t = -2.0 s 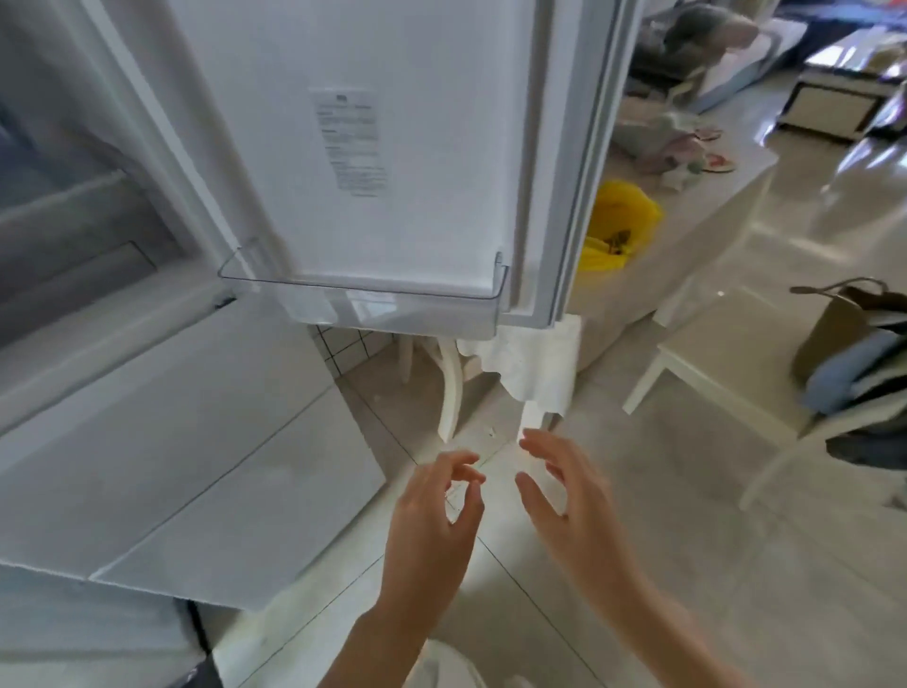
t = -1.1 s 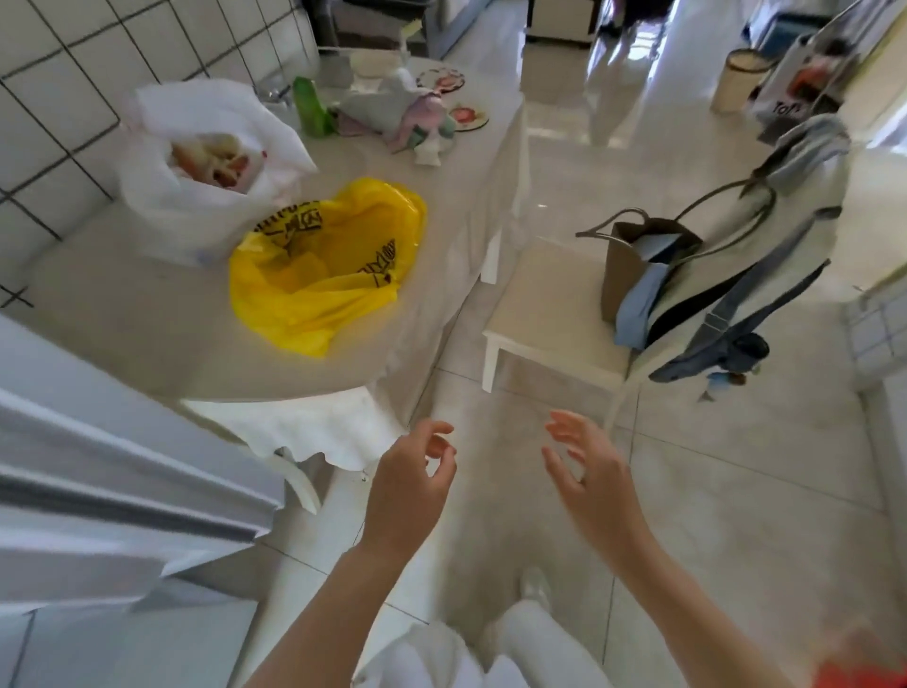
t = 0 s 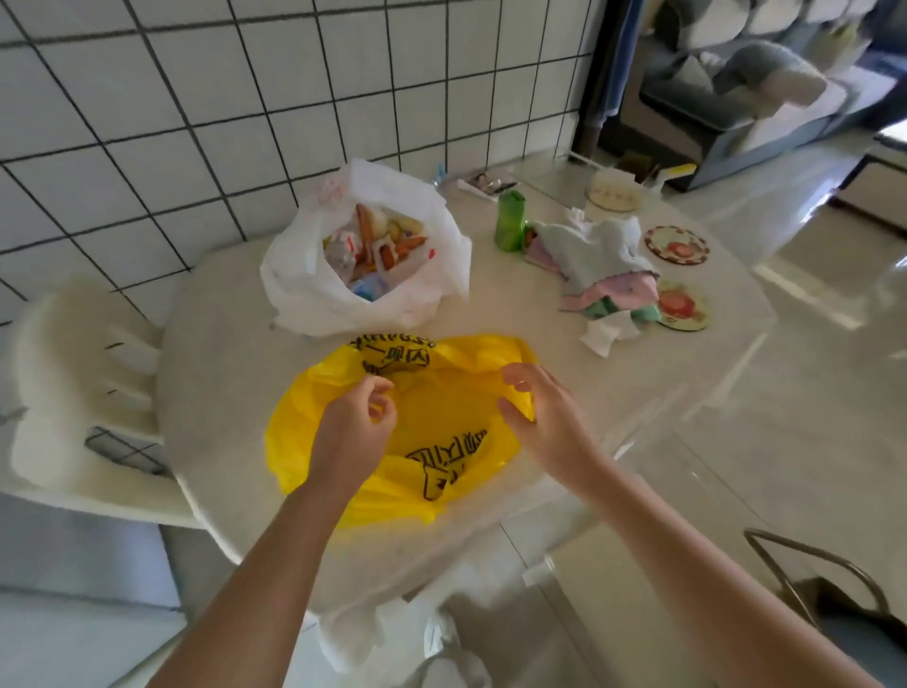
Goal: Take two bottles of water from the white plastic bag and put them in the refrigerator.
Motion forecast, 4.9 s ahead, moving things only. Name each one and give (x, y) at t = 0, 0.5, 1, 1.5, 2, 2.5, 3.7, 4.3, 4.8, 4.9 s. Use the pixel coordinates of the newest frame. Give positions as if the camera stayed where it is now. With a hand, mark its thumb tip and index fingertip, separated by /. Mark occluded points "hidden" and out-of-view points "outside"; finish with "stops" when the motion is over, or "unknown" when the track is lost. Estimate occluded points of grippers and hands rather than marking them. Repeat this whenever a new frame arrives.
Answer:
clear water bottle with white cap and red-white label: (340, 252) (340, 252) (340, 252) (347, 243) (347, 250) (346, 254) (369, 292) (362, 493) outside outside
blue-tinted water bottle with blue cap: (368, 287) (368, 287) (368, 287) (354, 292) (358, 301) (372, 271) (444, 255) (417, 410) outside outside
left hand: (389, 403)/(393, 388) (367, 288)/(370, 278) (355, 258)/(354, 249) (350, 247)/(340, 247) (364, 261)/(344, 250) (356, 266)/(339, 255) (396, 293)/(368, 295) (413, 471)/(363, 472) outside outside
right hand: (497, 401)/(501, 374) (447, 268)/(448, 249) (402, 231)/(399, 222) (360, 297)/(348, 279) (365, 315)/(351, 291) (380, 280)/(367, 261) (440, 272)/(437, 279) (425, 451)/(412, 414) outside outside

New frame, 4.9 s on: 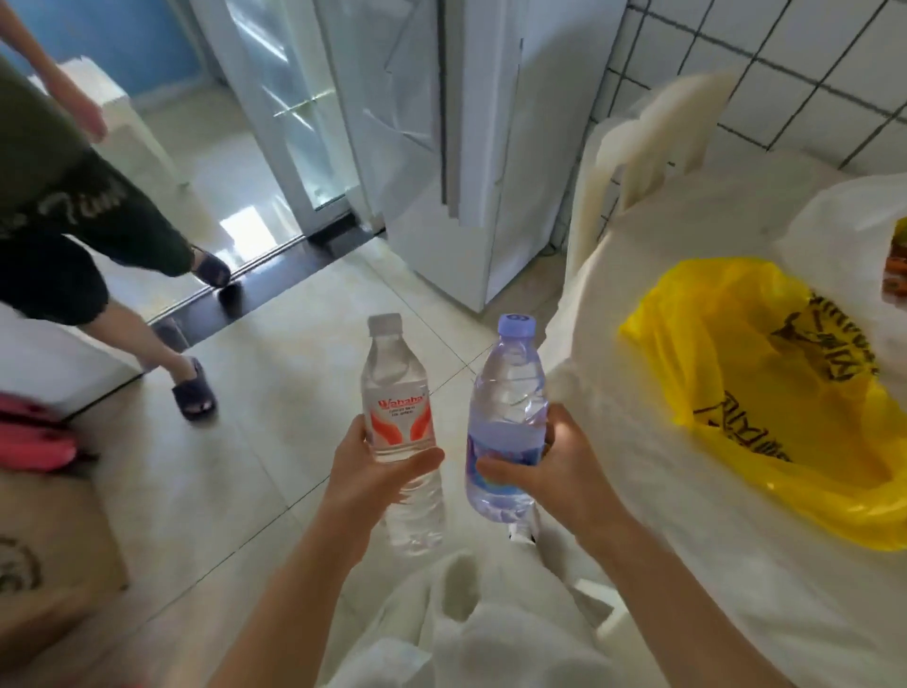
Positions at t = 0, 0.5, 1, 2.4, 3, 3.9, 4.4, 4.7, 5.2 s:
clear water bottle with white cap and red-white label: (401, 434) (231, 375) (182, 205) outside outside outside outside outside outside
blue-tinted water bottle with blue cap: (506, 421) (354, 354) (300, 233) outside outside outside outside outside outside
left hand: (441, 459)/(409, 421) (298, 393)/(260, 372) (244, 240)/(213, 232) outside outside outside outside outside outside
right hand: (476, 466)/(512, 415) (321, 389)/(357, 341) (265, 243)/(301, 215) outside outside outside outside outside outside

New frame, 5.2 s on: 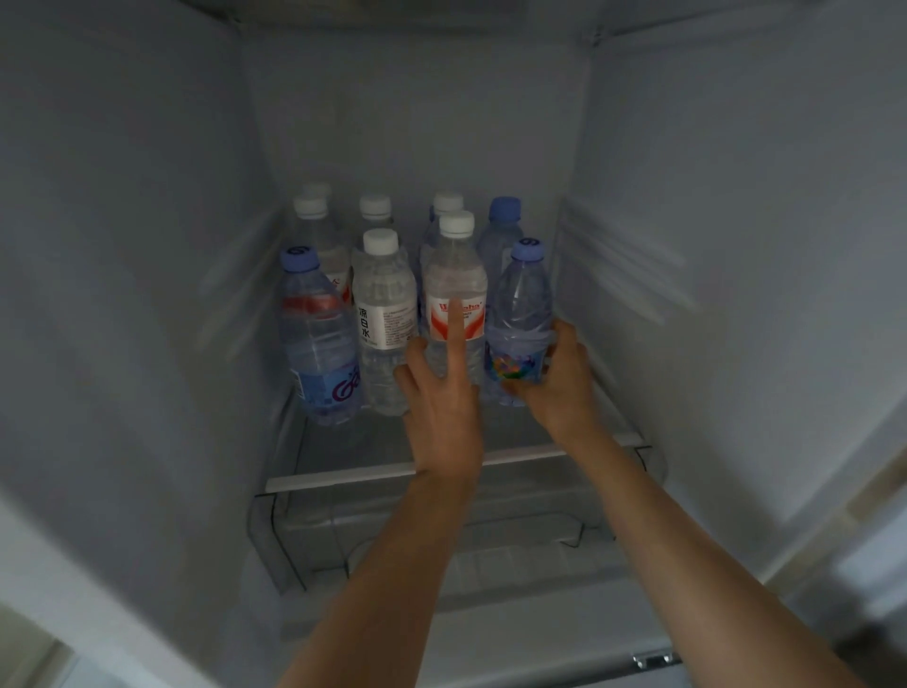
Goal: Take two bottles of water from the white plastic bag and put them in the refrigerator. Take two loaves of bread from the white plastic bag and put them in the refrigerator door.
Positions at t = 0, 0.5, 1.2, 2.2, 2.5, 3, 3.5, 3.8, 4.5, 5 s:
clear water bottle with white cap and red-white label: (456, 309) (456, 313) (475, 414) hidden hidden hidden hidden hidden hidden hidden
blue-tinted water bottle with blue cap: (520, 323) (517, 320) (501, 312) (501, 312) hidden hidden hidden hidden hidden hidden
left hand: (468, 398)/(447, 310) (458, 411)/(445, 322) outside unknown
right hand: (498, 384)/(533, 334) (515, 386)/(547, 349) outside unknown

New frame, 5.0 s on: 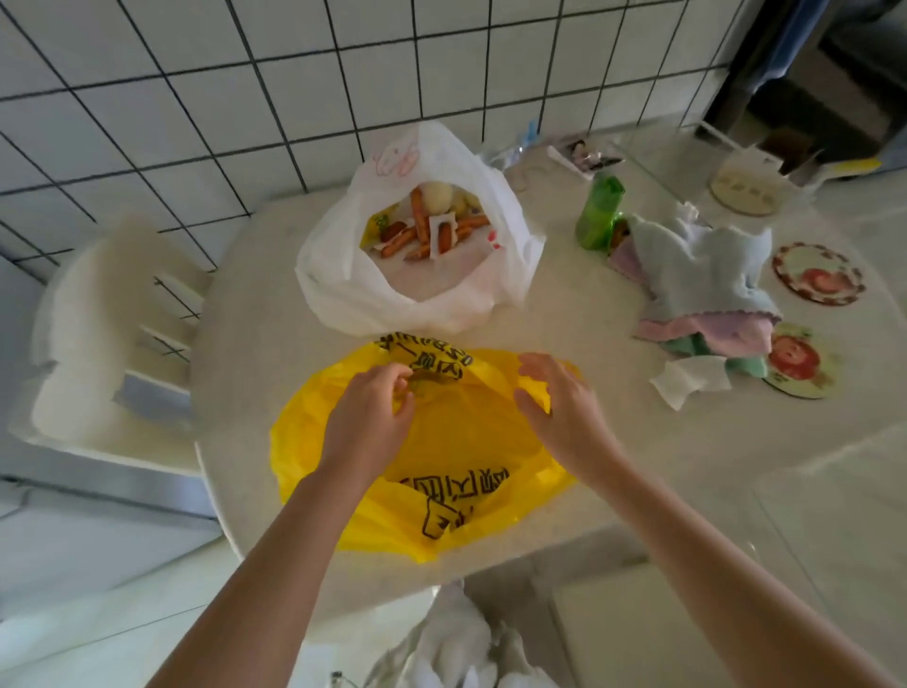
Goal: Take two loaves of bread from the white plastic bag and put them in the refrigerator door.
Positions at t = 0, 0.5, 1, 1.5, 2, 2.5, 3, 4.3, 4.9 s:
yellow bread in wrapper with blue and purple print: hidden hidden hidden (457, 187) (457, 187) (457, 187) (457, 187) (472, 191) (476, 196)
white plastic bag: (421, 233) (421, 233) (419, 239) (434, 251) (441, 257) (443, 254) (440, 252) (440, 241) (440, 241)
left hand: (409, 392)/(410, 372) (389, 271)/(393, 253) (392, 224)/(411, 202) (379, 195)/(394, 182) (366, 210)/(384, 177) (403, 205)/(398, 190) (415, 216)/(417, 209) (445, 194)/(430, 155) (445, 189)/(421, 151)
right hand: (516, 392)/(519, 362) (486, 273)/(487, 250) (466, 198)/(447, 178) (500, 183)/(466, 158) (506, 191)/(472, 161) (498, 184)/(478, 155) (477, 210)/(456, 184) (486, 196)/(465, 170) (489, 200)/(474, 196)

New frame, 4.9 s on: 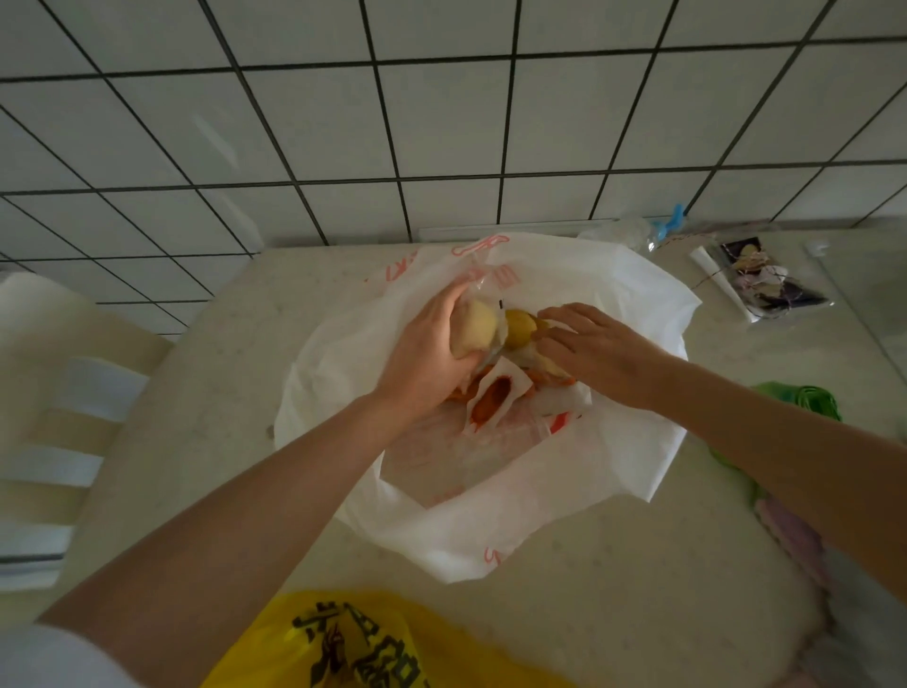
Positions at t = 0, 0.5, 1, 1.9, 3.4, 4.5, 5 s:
pale round bread in clear wrapper: (475, 325) (423, 354) (240, 551) hidden hidden hidden hidden
yellow bread in wrapper with blue and purple print: (550, 355) (524, 357) (403, 555) hidden hidden hidden hidden
left hand: (495, 347)/(470, 272) (449, 383)/(388, 304) (279, 635)/(160, 540) unknown
right hand: (571, 356)/(548, 346) (555, 361)/(546, 335) (418, 570)/(458, 483) unknown

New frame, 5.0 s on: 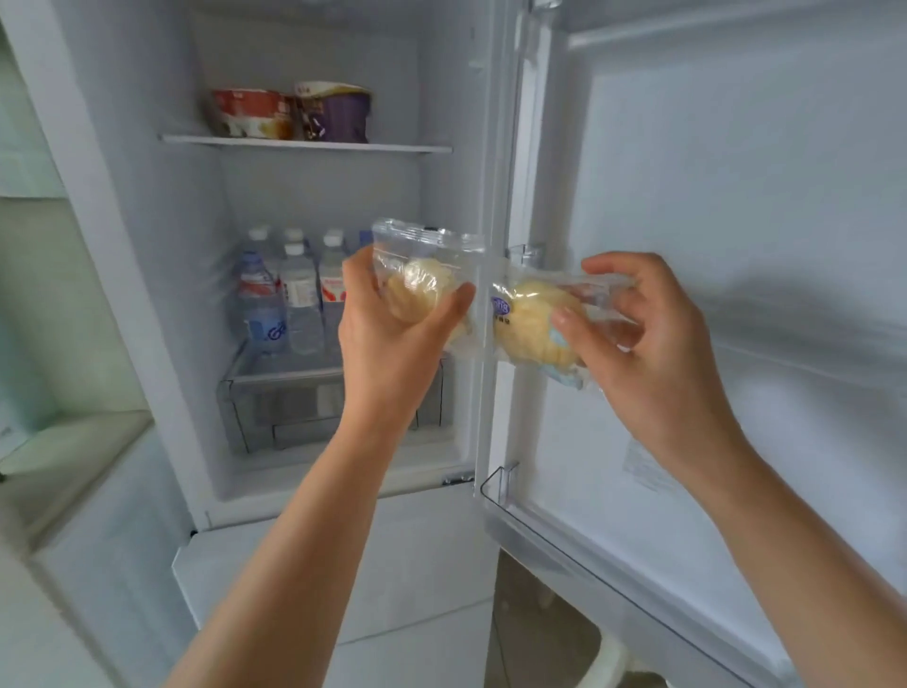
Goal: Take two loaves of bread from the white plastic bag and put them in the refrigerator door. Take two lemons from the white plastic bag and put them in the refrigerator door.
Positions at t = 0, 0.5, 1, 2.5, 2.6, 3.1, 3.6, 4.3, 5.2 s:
pale round bread in clear wrapper: (422, 287) (527, 173) (587, 189) (573, 240) (573, 240) (573, 240) hidden hidden hidden
yellow bread in wrapper with blue and purple print: (541, 323) (642, 183) (690, 225) (691, 266) (691, 266) (691, 266) hidden hidden hidden
left hand: (468, 287)/(398, 250) (575, 151)/(490, 123) (631, 175)/(558, 116) (571, 278)/(576, 240) (578, 332)/(589, 296) outside/(705, 668) outside outside outside
right hand: (556, 311)/(580, 269) (662, 151)/(712, 92) (701, 191)/(730, 158) (737, 303)/(750, 250) (734, 364)/(747, 308) outside outside outside outside

